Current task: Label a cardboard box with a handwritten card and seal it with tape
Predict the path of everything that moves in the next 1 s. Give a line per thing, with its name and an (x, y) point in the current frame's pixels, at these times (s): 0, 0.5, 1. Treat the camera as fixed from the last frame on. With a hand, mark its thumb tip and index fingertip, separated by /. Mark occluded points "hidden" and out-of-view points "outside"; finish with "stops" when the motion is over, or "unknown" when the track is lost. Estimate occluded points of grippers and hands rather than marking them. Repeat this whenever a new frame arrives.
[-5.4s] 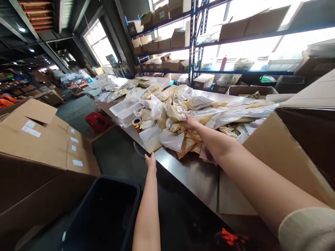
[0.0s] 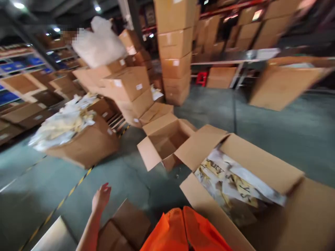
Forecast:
left hand: (111, 185)/(111, 183) (119, 187)/(121, 184) (122, 182)/(124, 178)

